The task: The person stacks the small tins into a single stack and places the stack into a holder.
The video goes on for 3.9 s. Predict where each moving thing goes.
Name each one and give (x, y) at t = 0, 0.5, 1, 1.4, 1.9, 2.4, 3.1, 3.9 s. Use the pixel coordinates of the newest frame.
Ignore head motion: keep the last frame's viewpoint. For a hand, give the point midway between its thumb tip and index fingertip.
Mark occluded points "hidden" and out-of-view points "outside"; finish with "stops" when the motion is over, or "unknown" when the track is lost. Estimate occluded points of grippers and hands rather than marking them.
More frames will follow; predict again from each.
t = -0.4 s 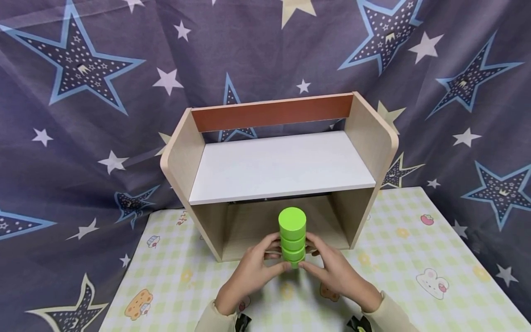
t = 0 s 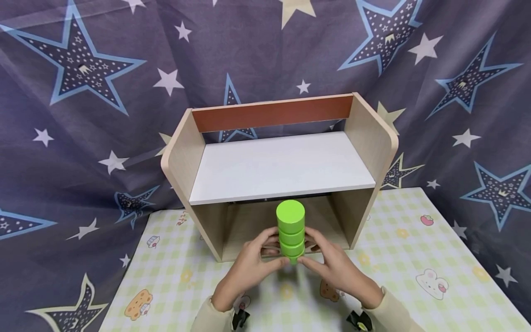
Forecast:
stack of green tins: (291, 231) (289, 223) (290, 213) (289, 204) (290, 192) (290, 179) (288, 164) (287, 158)
left hand: (280, 242) (278, 235) (277, 228) (278, 219) (276, 209) (277, 198) (275, 184) (272, 177)
right hand: (291, 242) (290, 234) (292, 227) (293, 219) (292, 209) (294, 197) (291, 184) (288, 176)

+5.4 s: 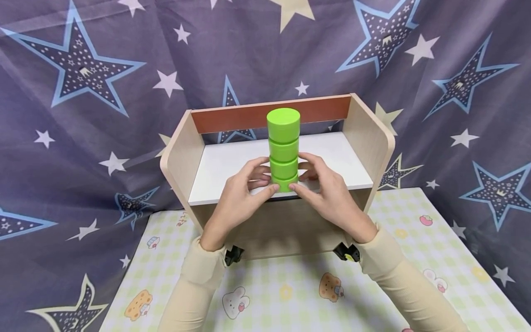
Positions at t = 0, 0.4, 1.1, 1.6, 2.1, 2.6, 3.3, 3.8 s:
stack of green tins: (284, 150) (283, 150) (281, 142) (280, 138) stops
left hand: (268, 173) (266, 171) (263, 169) (264, 169) (266, 171) (267, 178) (256, 216) (254, 238)
right hand: (287, 170) (289, 170) (290, 170) (286, 170) (285, 170) (288, 175) (309, 206) (315, 226)

